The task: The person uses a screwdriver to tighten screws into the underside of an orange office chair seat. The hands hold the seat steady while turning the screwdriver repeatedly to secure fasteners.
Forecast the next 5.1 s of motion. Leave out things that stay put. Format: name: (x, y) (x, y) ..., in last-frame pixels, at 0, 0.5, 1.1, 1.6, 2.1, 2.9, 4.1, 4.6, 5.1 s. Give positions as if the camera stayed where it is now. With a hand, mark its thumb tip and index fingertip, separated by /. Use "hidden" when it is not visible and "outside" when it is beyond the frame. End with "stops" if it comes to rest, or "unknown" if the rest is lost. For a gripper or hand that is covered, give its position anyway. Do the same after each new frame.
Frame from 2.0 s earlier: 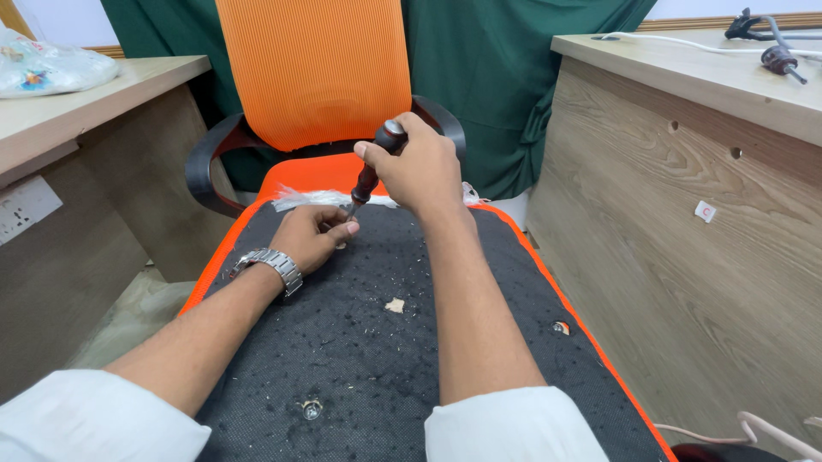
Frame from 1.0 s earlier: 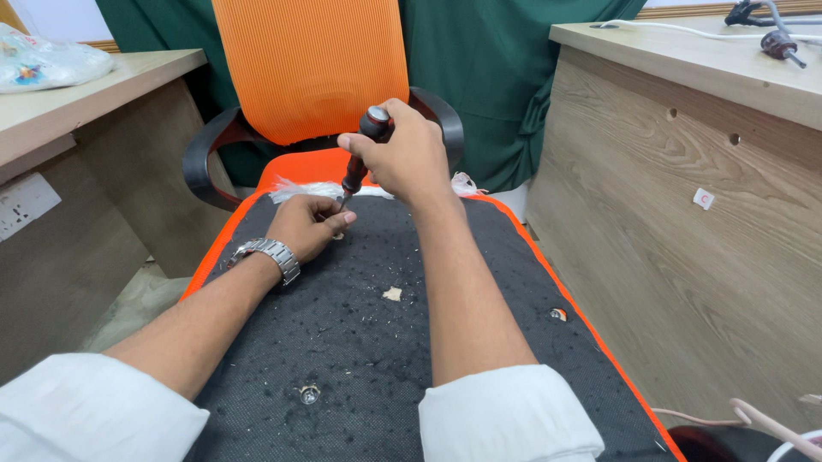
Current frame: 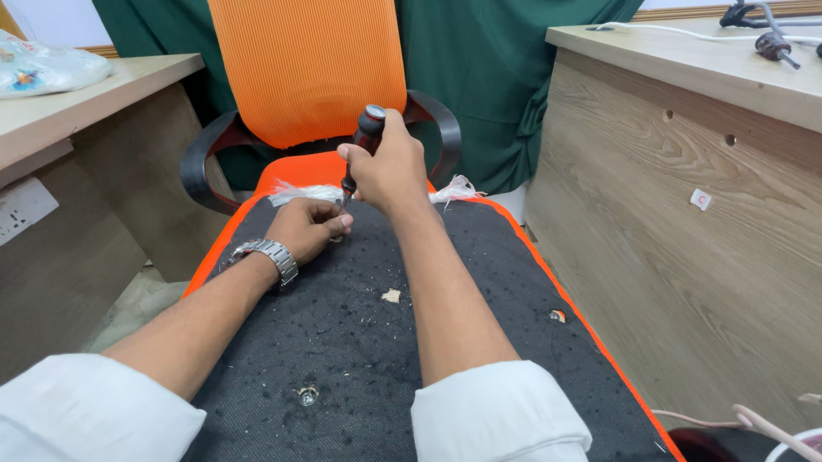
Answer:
left hand: (350, 219)/(347, 228) (349, 220)/(349, 223) (345, 225)/(340, 225) (345, 221)/(338, 226) (301, 206)/(306, 196) (351, 224)/(339, 224) stops
right hand: (346, 152)/(373, 138) (348, 151)/(360, 130) (348, 146)/(377, 154) (341, 155)/(367, 152) (345, 159)/(362, 147) (348, 175)/(372, 168) (351, 152)/(364, 135) (344, 154)/(370, 143) (334, 151)/(369, 147)

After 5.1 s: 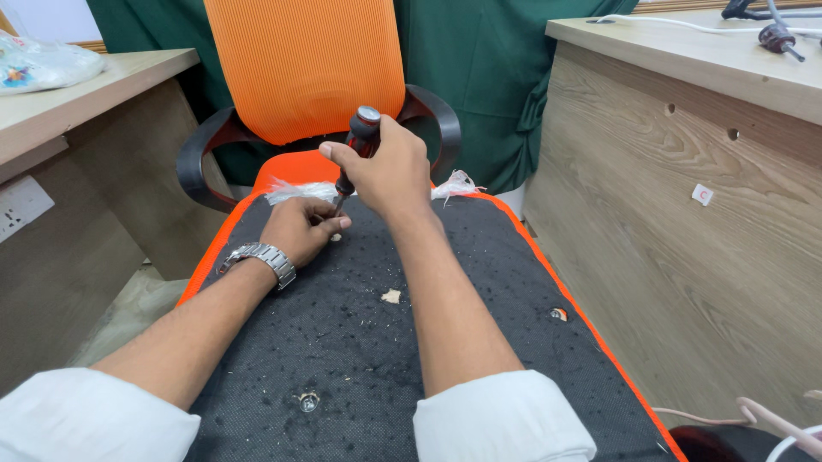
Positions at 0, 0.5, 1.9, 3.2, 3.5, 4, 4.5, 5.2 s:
right hand: (327, 147)/(363, 142) (322, 144)/(361, 142) (335, 142)/(352, 135) (332, 144)/(351, 125) (344, 147)/(362, 136) (333, 148)/(341, 134) (336, 150)/(342, 128) (320, 156)/(350, 153)

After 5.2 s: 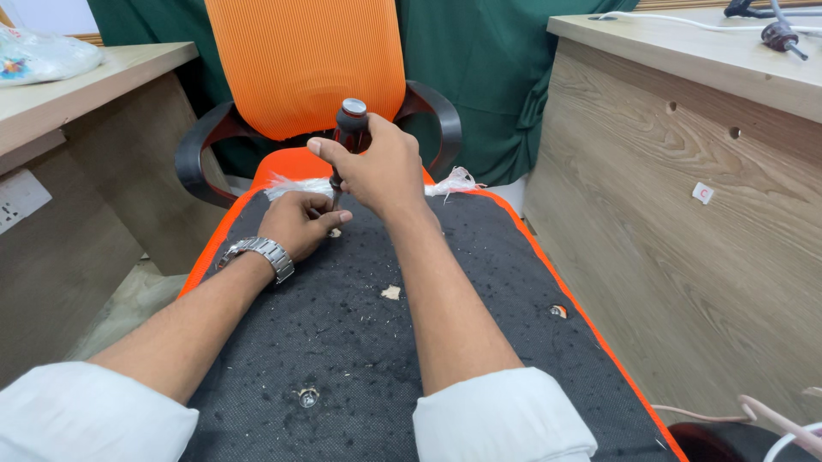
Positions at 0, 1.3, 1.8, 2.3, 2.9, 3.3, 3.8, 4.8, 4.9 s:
left hand: (346, 217)/(331, 228) (345, 222)/(339, 220) (345, 220)/(336, 221) (345, 218)/(338, 220) (343, 217)/(340, 219) (340, 222)/(334, 221) (339, 220)/(329, 222) (344, 214)/(343, 217) (346, 211)/(335, 219)
right hand: (320, 149)/(350, 146) (318, 148)/(353, 135) (326, 141)/(358, 146) (319, 147)/(349, 149) (327, 153)/(340, 136) (314, 153)/(340, 150) (315, 151)/(327, 129) (323, 140)/(334, 116) (317, 147)/(344, 142)

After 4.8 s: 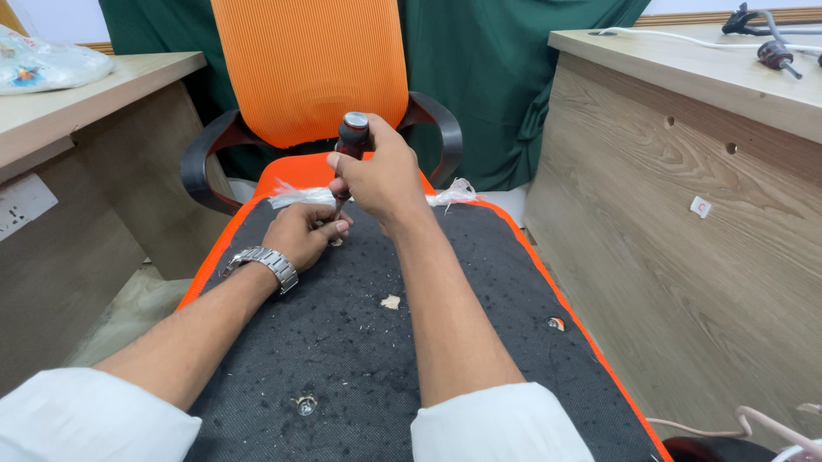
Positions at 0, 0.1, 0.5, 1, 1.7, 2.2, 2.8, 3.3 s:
right hand: (330, 154)/(341, 130) (324, 159)/(350, 155) (335, 154)/(347, 137) (336, 154)/(345, 137) (326, 159)/(335, 141) (330, 157)/(332, 139) (333, 151)/(352, 149) (335, 152)/(352, 157)

